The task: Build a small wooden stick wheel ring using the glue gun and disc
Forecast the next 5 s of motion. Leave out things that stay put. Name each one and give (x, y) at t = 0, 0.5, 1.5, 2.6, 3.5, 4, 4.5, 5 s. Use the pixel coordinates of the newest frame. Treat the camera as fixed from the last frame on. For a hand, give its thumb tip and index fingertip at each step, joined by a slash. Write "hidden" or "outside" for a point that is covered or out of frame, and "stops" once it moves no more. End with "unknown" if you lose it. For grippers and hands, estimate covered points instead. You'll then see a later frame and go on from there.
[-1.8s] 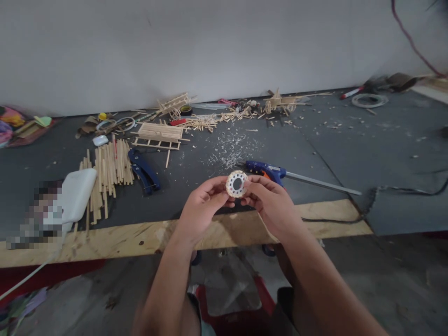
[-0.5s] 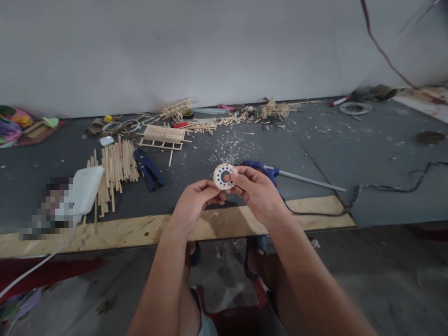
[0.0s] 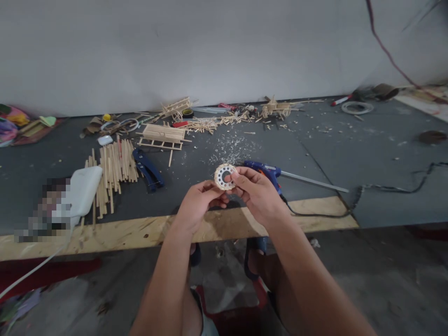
white perforated disc with wooden stick rim: (226, 176) (230, 180) (239, 171) (255, 167) (259, 171) (269, 166) (301, 152) (244, 179)
left hand: (228, 189)/(227, 190) (214, 182)/(215, 180) (216, 176)/(219, 171) unknown
right hand: (231, 174)/(231, 177) (237, 174)/(237, 176) (245, 166)/(246, 170) (263, 161)/(264, 167) (267, 165)/(269, 170) (277, 161)/(279, 167) (307, 152)/(313, 155) (252, 174)/(254, 177)

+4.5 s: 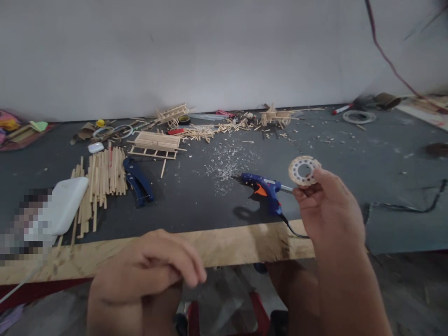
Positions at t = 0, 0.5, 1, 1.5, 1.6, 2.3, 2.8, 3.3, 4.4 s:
white perforated disc with wooden stick rim: (304, 170) (240, 199) (229, 206) (234, 214) (234, 215) (235, 218) (237, 205) (228, 215) (216, 215)
right hand: (311, 170)/(317, 174) (248, 194)/(251, 197) (232, 205)/(232, 202) (230, 211)/(229, 215) (229, 212)/(230, 217) (228, 215)/(229, 220) (230, 208)/(229, 202) (227, 213)/(224, 196) (224, 223)/(226, 229)

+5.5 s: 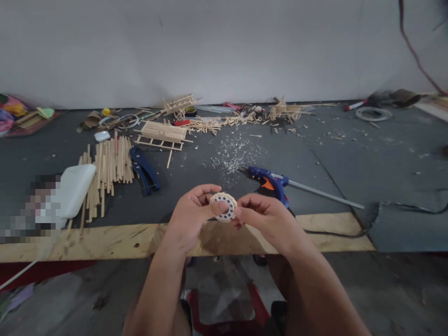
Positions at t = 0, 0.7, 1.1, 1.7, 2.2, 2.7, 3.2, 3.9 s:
left hand: (230, 203)/(220, 190) (229, 206)/(220, 192) (230, 204)/(221, 192) (225, 196)/(222, 196) (226, 196)/(222, 197) (228, 197)/(224, 199) stops

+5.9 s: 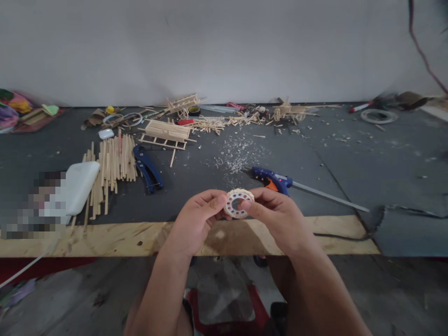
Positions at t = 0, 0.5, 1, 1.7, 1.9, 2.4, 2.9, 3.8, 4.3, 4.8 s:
white perforated disc with wooden stick rim: (239, 203) (239, 204) (241, 197) (240, 188) (239, 188) (239, 189) (238, 190) (233, 209) (234, 204) (239, 207)
left hand: (228, 196)/(231, 200) (229, 195)/(232, 202) (231, 194)/(233, 195) (237, 199)/(235, 190) (237, 199)/(234, 190) (233, 197)/(232, 189) (232, 198)/(232, 190) (224, 193)/(228, 196) (226, 192)/(229, 194) (230, 196)/(232, 200)
right hand: (240, 201)/(238, 201) (240, 202)/(239, 203) (244, 195)/(242, 197) (241, 189)/(243, 193) (241, 190)/(243, 194) (243, 188)/(243, 191) (243, 189)/(242, 193) (235, 205)/(237, 208) (234, 202)/(236, 199) (239, 202)/(241, 204)

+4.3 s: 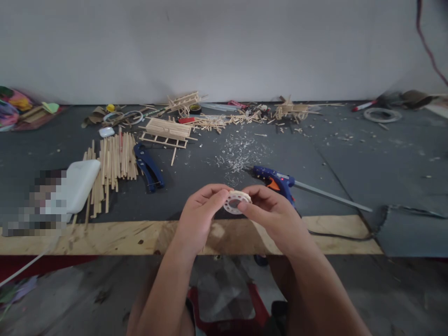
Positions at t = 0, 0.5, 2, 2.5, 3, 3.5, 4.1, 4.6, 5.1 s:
white perforated disc with wooden stick rim: (237, 203) (241, 206) (252, 203) (253, 204) (252, 200) (251, 201) (250, 200) (249, 205) (249, 204)
left hand: (228, 190)/(231, 193) (232, 195)/(234, 199) (237, 197)/(239, 200) (236, 198)/(239, 201) (238, 199)/(241, 199) (237, 200)/(239, 201) (237, 196)/(240, 198) stops

